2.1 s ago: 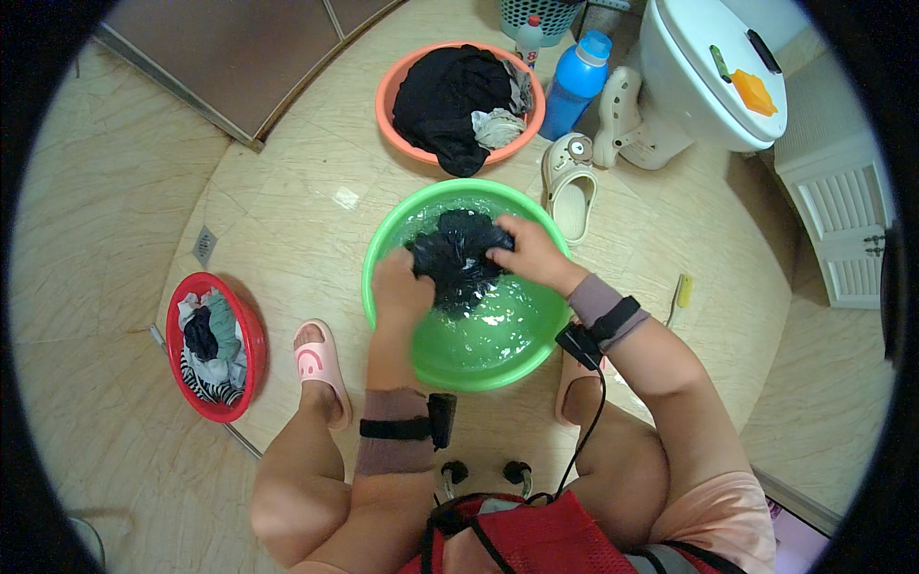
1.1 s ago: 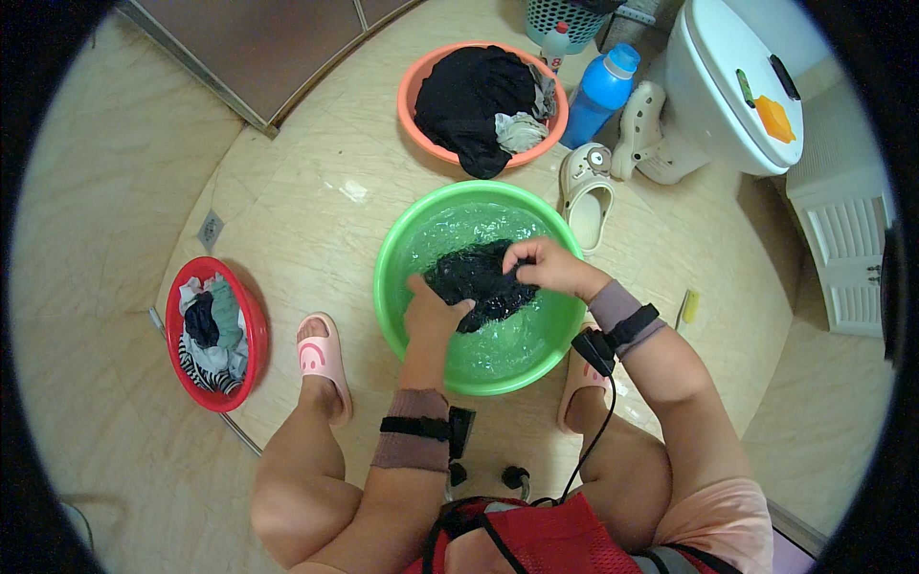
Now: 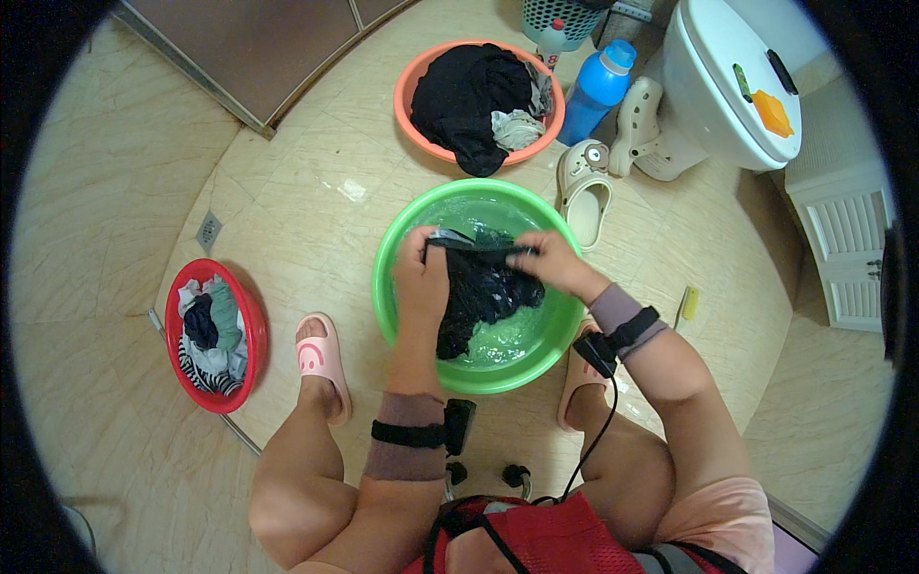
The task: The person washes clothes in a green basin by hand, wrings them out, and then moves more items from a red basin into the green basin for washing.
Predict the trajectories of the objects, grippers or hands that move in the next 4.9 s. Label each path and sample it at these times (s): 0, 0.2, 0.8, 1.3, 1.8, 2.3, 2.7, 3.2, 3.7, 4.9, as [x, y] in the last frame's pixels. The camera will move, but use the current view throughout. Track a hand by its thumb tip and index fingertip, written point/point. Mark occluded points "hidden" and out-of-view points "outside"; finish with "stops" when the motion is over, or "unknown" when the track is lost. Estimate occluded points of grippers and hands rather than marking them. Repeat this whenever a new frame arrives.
wet black garment: [480, 287] [493, 266] [524, 231] [480, 257] [469, 286] [482, 254] [471, 272] stops
left hand: [432, 246]/[433, 237] [462, 258]/[448, 255] [444, 262]/[442, 243] [442, 264]/[443, 253] [483, 367]/[464, 345] [421, 222]/[424, 204] [459, 285]/[460, 264] [491, 356]/[475, 320] [461, 258]/[455, 226] [483, 309]/[476, 289]
right hand: [509, 267]/[507, 256] [535, 205]/[527, 195] [599, 170]/[593, 147] [522, 260]/[514, 241] [522, 336]/[518, 331] [527, 217]/[528, 218] [489, 284]/[496, 269] [488, 321]/[492, 319] [507, 244]/[506, 271] [478, 255]/[462, 237]

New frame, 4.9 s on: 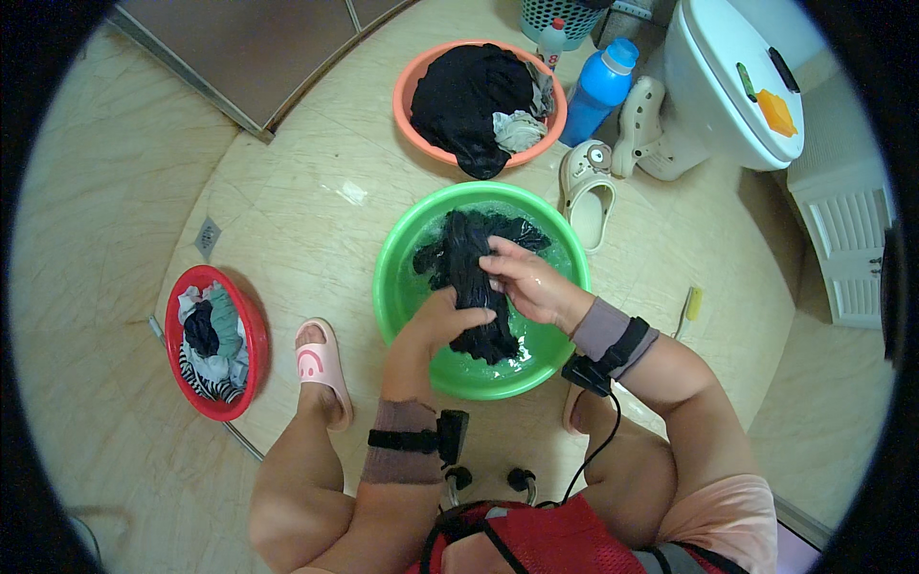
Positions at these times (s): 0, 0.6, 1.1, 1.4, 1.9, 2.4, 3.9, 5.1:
wet black garment: [471, 280] [485, 285] [500, 316] [471, 308] [490, 301] [471, 312] [460, 297] [447, 297]
left hand: [490, 314]/[482, 293] [498, 318]/[490, 304] [441, 284]/[455, 285] [425, 289]/[456, 280] [440, 273]/[445, 263] [420, 275]/[454, 267] [416, 279]/[443, 265] [423, 278]/[453, 267]
right hand: [485, 259]/[468, 241] [496, 278]/[494, 249] [500, 303]/[487, 285] [438, 370]/[433, 346] [494, 257]/[505, 244] [466, 313]/[456, 286] [416, 338]/[424, 318] [425, 337]/[429, 315]

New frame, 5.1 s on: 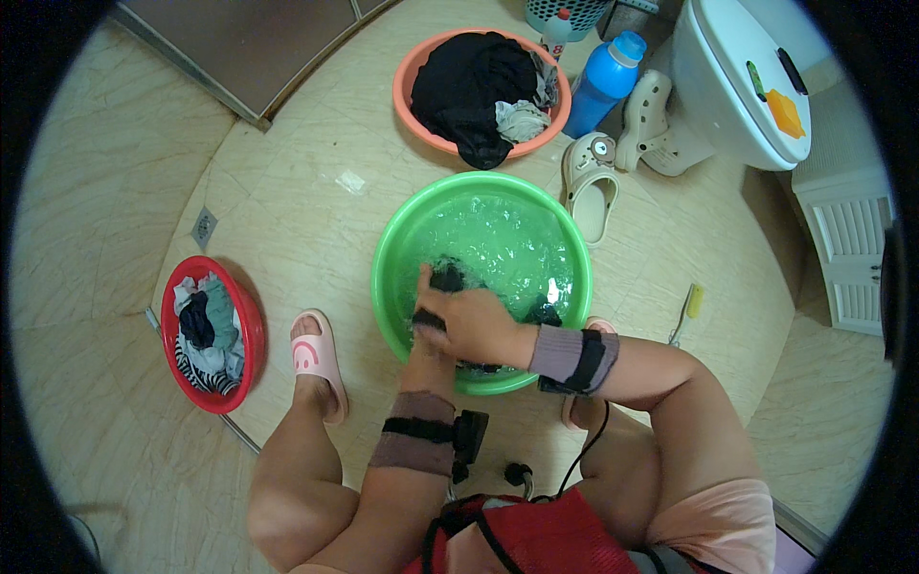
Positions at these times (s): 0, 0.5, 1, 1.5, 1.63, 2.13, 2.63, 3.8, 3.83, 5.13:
wet black garment: [448, 290] [481, 312] [454, 284] [470, 274] [457, 263] [477, 294] [474, 280] [467, 298] [457, 288] [478, 287]
left hand: [424, 270]/[455, 259] [425, 273]/[441, 268] [414, 272]/[446, 254] [432, 252]/[459, 235] [406, 243]/[434, 223] [448, 279]/[427, 265] [417, 265]/[456, 259] [411, 266]/[439, 257] [404, 265]/[434, 253] [484, 303]/[490, 311]
right hand: [426, 330]/[429, 308] [491, 279]/[508, 269] [424, 341]/[426, 322] [475, 262]/[463, 264] [468, 305]/[457, 287] [515, 281]/[516, 253] [463, 330]/[443, 304] [449, 306]/[442, 285] [440, 321]/[433, 299] [503, 303]/[489, 265]

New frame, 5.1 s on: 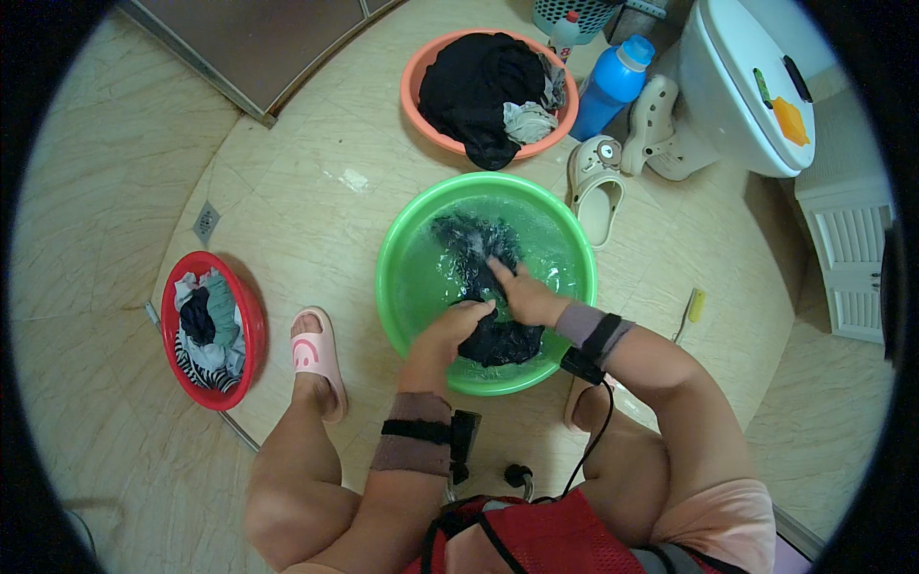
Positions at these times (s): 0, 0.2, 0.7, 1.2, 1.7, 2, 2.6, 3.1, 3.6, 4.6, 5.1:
wet black garment: [485, 287] [497, 290] [460, 286] [483, 283] [473, 297] [458, 315] [487, 304] [516, 276] [584, 304] [559, 201] [556, 202]
left hand: [491, 303]/[497, 312] [490, 289]/[494, 296] [426, 263]/[457, 258] [442, 274]/[439, 271] [429, 260]/[459, 256] [432, 273]/[459, 268] [472, 283]/[464, 278] [533, 307]/[494, 232] [608, 216]/[619, 172] [427, 158]/[474, 207] [469, 123]/[585, 136]
right hand: [510, 304]/[497, 265] [515, 313]/[495, 290] [450, 352]/[430, 325] [520, 264]/[525, 232] [477, 309]/[460, 284] [455, 330]/[432, 311] [515, 301]/[507, 258] [515, 258]/[506, 228] [760, 240]/[664, 170] [597, 225]/[614, 145] [611, 191]/[604, 121]

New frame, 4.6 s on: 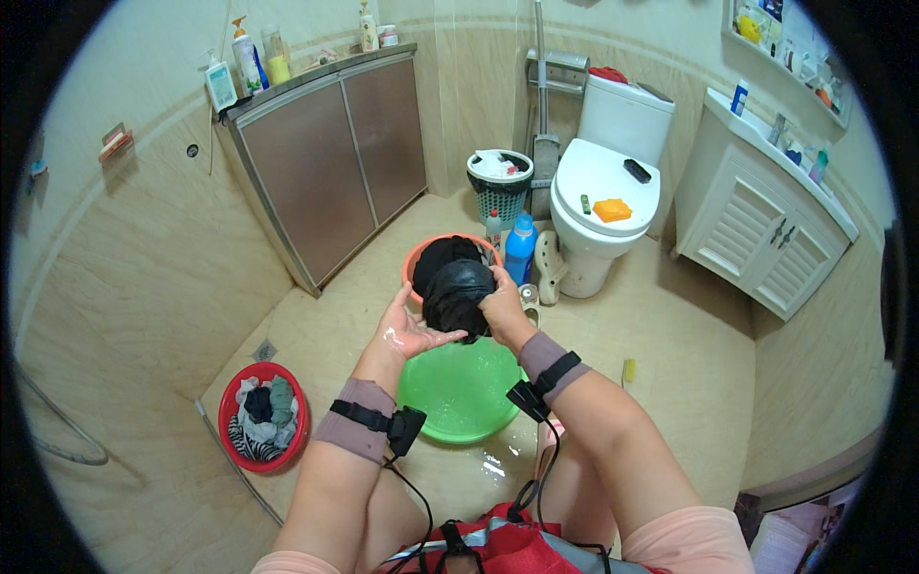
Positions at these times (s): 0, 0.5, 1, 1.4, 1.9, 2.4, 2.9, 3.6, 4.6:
wet black garment: [458, 298] [450, 292] [450, 286] [452, 300] [450, 307] [446, 296] [456, 317] [427, 302] [449, 300]
left hand: [408, 284]/[431, 314] [419, 272]/[453, 269] [430, 276]/[452, 268] [431, 278]/[440, 273] [423, 281]/[439, 274] [412, 271]/[430, 265] [447, 292]/[454, 284] [389, 275]/[407, 271] [417, 286]/[426, 281]
right hand: [475, 304]/[474, 272] [468, 285]/[461, 263] [481, 275]/[486, 239] [472, 281]/[457, 279] [461, 293]/[446, 299] [469, 262]/[451, 273] [453, 291]/[442, 303] [468, 266]/[439, 279] [467, 282]/[446, 286]

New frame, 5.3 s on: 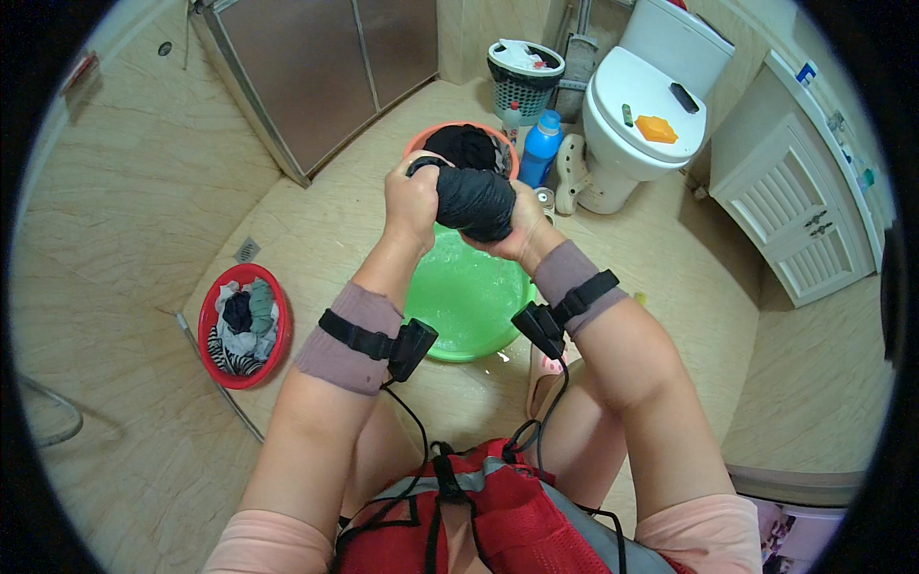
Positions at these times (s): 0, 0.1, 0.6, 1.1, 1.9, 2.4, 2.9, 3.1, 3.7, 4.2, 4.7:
wet black garment: [472, 201] [476, 194] [410, 185] [260, 284] [272, 342] stops
cream clog with bear charm: [544, 204] [544, 204] [544, 204] [544, 204] [544, 204] [544, 204] [544, 204] [542, 211] [592, 242] [596, 253] [596, 253]
left hand: [436, 168]/[449, 167] [436, 166]/[449, 160] [367, 183]/[379, 184] [241, 298]/[258, 307] [345, 261]/[349, 272] [409, 306]/[386, 301] [418, 314]/[384, 312] [412, 308]/[380, 305] [403, 309]/[372, 310] [414, 305]/[375, 312] [408, 302]/[369, 309]
right hand: [496, 178]/[471, 178] [509, 171]/[480, 172] [490, 171]/[478, 190] [491, 205]/[484, 212] [538, 215]/[537, 219] [569, 225]/[566, 229] [550, 240]/[551, 237] [546, 243]/[547, 239] [598, 253]/[603, 253] [494, 198]/[491, 180] [475, 190]/[474, 185]

